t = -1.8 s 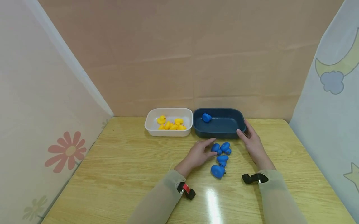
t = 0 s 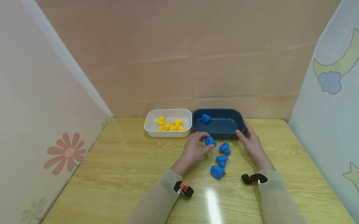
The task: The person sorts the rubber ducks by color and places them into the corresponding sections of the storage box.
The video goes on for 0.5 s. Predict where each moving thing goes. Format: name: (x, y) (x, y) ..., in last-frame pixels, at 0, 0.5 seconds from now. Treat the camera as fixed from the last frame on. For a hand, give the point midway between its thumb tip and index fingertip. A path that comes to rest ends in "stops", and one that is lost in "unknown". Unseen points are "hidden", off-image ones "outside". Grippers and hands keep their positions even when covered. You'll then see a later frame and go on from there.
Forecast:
blue rubber duck: (210, 142) (208, 131)
left hand: (216, 143) (214, 131)

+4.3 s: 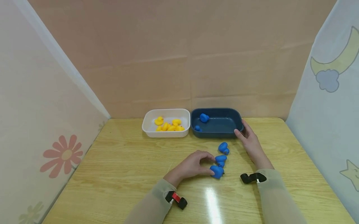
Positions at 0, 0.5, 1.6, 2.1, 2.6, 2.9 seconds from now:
blue rubber duck: (217, 172) (217, 172) (214, 167) (212, 158) (208, 144) (206, 134)
left hand: (219, 169) (218, 172) (215, 168) (213, 159) (209, 145) (207, 136)

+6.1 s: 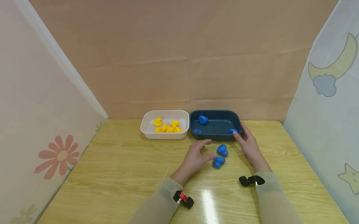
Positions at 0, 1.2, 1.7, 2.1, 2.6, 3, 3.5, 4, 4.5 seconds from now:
blue rubber duck: (219, 162) (219, 162) (218, 161) (218, 161) (218, 160) (217, 154) (214, 146) (212, 136) (208, 129)
left hand: (218, 149) (223, 163) (224, 165) (224, 165) (223, 163) (221, 158) (217, 148) (214, 138) (211, 130)

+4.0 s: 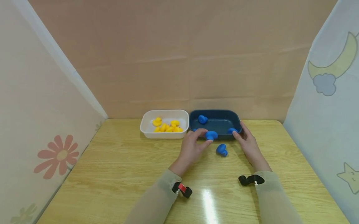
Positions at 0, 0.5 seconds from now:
blue rubber duck: (211, 136) (208, 128)
left hand: (214, 138) (210, 129)

